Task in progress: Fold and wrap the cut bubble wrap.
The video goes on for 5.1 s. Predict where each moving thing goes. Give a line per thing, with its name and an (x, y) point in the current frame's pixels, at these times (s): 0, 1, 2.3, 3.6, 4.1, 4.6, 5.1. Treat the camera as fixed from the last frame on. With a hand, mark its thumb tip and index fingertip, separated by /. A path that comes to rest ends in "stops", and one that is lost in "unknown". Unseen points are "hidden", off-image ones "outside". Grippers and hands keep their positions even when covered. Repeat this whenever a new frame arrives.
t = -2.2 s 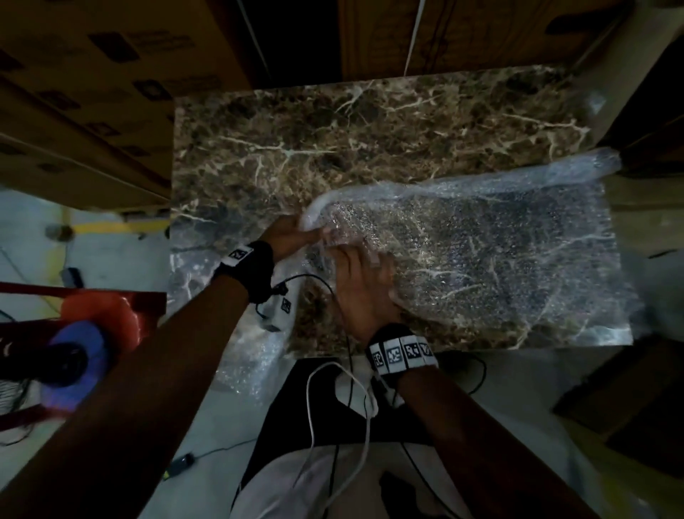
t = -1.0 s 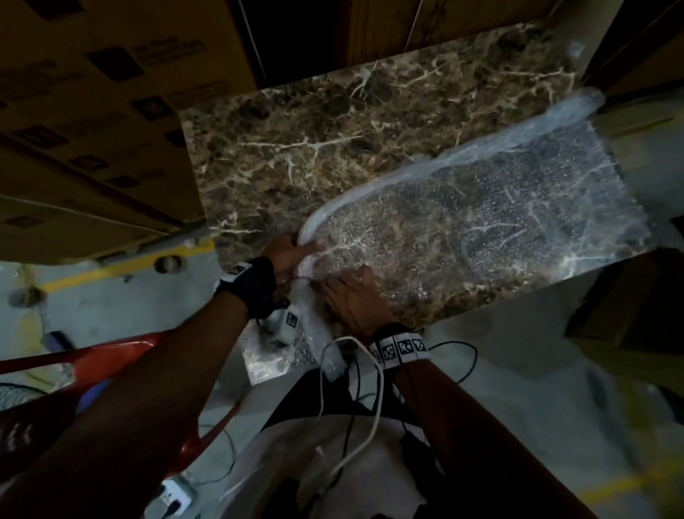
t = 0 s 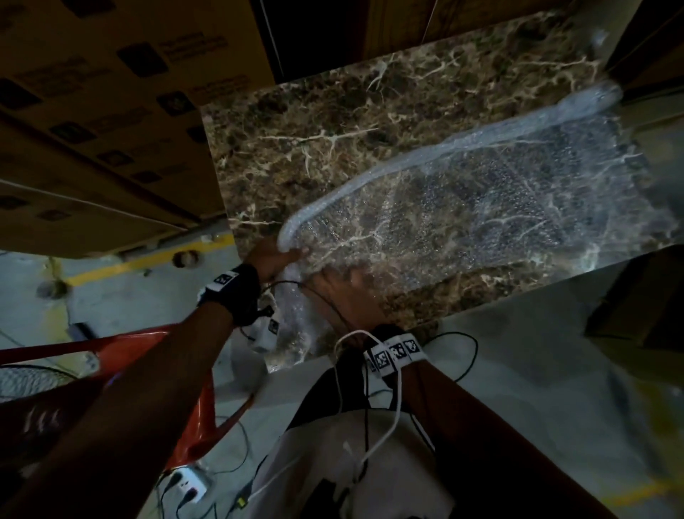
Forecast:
large bubble wrap sheet: (433, 219) (409, 220) (369, 231) (391, 225) (389, 224) (384, 220) (395, 222)
left hand: (313, 246)/(301, 252) (251, 225)/(236, 221) (206, 218)/(205, 227) (292, 220)/(278, 209) (287, 182)/(273, 182) (268, 189)/(257, 171) (411, 208)/(405, 176)
right hand: (318, 298)/(305, 279) (281, 309)/(270, 300) (291, 319)/(281, 301) (301, 266)/(311, 234) (297, 259)/(315, 221) (391, 213)/(415, 183) (445, 179)/(446, 159)

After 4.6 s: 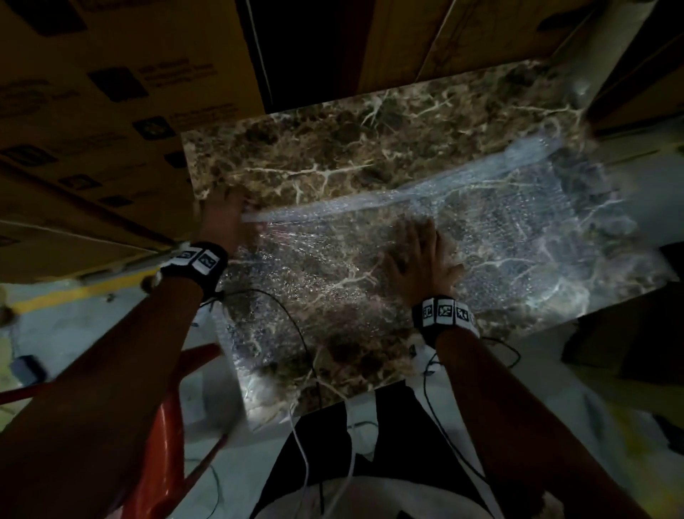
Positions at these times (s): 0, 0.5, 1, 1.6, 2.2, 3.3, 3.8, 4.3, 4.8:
large bubble wrap sheet: (379, 262) (390, 264) (406, 246) (423, 235) (419, 233) (422, 219) (406, 224) (395, 224) (390, 224)
left hand: (254, 225)/(243, 206) (407, 250)/(401, 216) (385, 233)/(389, 182) (395, 178)/(370, 158) (450, 140)/(441, 142) (438, 115)/(428, 101) (400, 154)/(372, 154) (351, 161)/(346, 155) (345, 192)/(320, 182)
right hand: (387, 255)/(411, 224) (441, 221)/(441, 200) (501, 187)/(509, 166) (511, 161)/(532, 122) (486, 191)/(500, 156) (492, 190)/(506, 152) (480, 179)/(497, 143) (340, 245)/(358, 213) (334, 243)/(359, 206)

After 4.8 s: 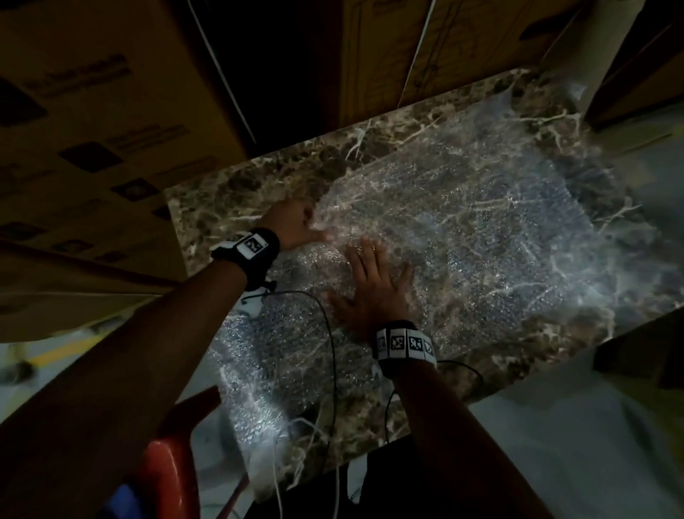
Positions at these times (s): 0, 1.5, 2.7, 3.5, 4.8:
large bubble wrap sheet: (385, 262) (367, 279) (342, 282) (326, 289) (312, 304)
left hand: (333, 234)/(308, 224) (276, 232)/(251, 242) (213, 265)/(198, 255) (181, 252)/(158, 245) (142, 270)/(145, 285)
right hand: (327, 290)/(350, 246) (269, 311)/(304, 263) (215, 326)/(233, 275) (199, 331)/(228, 278) (172, 348)/(188, 293)

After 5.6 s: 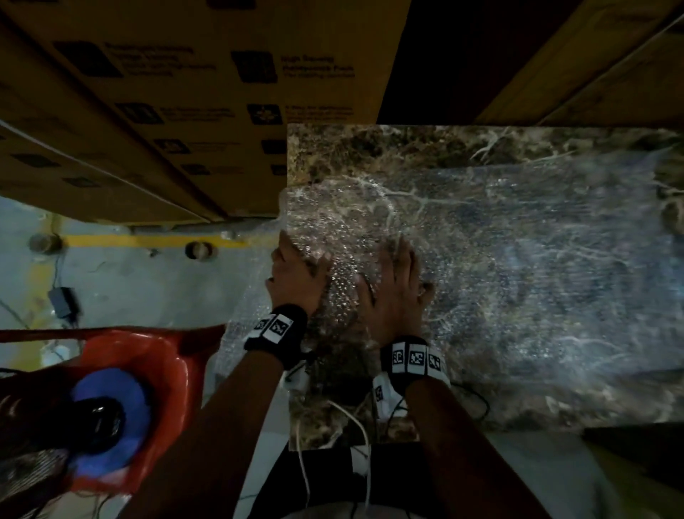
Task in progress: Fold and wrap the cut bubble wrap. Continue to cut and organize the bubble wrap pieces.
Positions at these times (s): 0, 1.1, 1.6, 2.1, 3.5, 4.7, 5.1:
large bubble wrap sheet: (438, 273) (523, 288) (550, 283) (589, 292) stops
left hand: (329, 254)/(281, 234) (564, 319)/(543, 273) (589, 320)/(564, 270) outside outside outside outside
right hand: (359, 277)/(385, 247) (641, 327)/(646, 298) (649, 324)/(674, 297) outside outside outside outside

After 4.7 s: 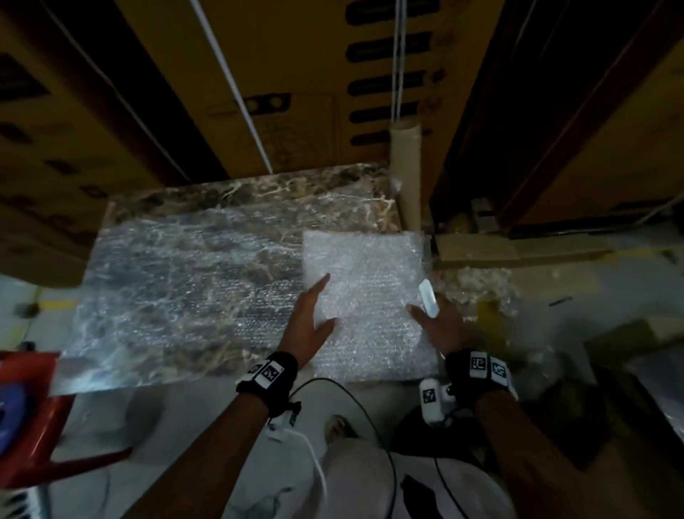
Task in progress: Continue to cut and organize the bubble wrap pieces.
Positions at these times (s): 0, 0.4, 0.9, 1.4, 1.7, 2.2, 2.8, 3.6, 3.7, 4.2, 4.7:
stack of bubble wrap squares: (369, 305) (325, 285) (319, 275) (325, 287) (323, 286) (327, 292) stops
white utility knife: (429, 300) (367, 262) (343, 249) (342, 256) (339, 240) (329, 234) (268, 205) (277, 222) (279, 221) (280, 220) (304, 212)
left hand: (337, 318)/(326, 277) (302, 307)/(284, 273) (295, 298)/(280, 266) (299, 310)/(285, 276) (298, 298)/(279, 269) (301, 294)/(285, 266) (266, 264)/(265, 246) (272, 257)/(266, 235) (274, 257)/(267, 236) (278, 254)/(268, 237) (282, 242)/(270, 232)
right hand: (408, 308)/(424, 302) (368, 283)/(381, 286) (359, 271)/(382, 262) (362, 282)/(380, 282) (360, 277)/(386, 268) (349, 263)/(350, 267) (302, 232)/(303, 230) (297, 235)/(295, 234) (296, 234)/(294, 233) (297, 235)/(292, 234) (328, 230)/(316, 228)

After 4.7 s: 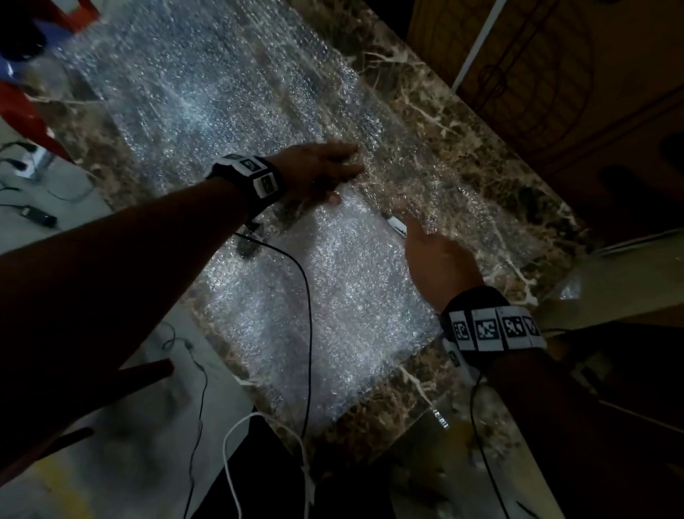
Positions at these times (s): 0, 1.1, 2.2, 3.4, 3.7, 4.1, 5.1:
stack of bubble wrap squares: (321, 300) (321, 300) (321, 300) (321, 300) (321, 300) (321, 300) (315, 328)
white utility knife: (398, 226) (482, 327) (298, 243) (257, 234) (254, 242) (202, 286) (268, 298)
left hand: (356, 193)/(362, 163) (388, 294)/(410, 227) (274, 172)/(307, 150) (317, 183)/(355, 166) (272, 211)/(296, 215) (266, 235)/(297, 220) (252, 236)/(279, 207)
right hand: (421, 246)/(412, 224) (497, 347)/(492, 327) (280, 249)/(294, 255) (238, 244)/(265, 245) (233, 254)/(262, 254) (164, 306)/(208, 302) (248, 304)/(285, 297)

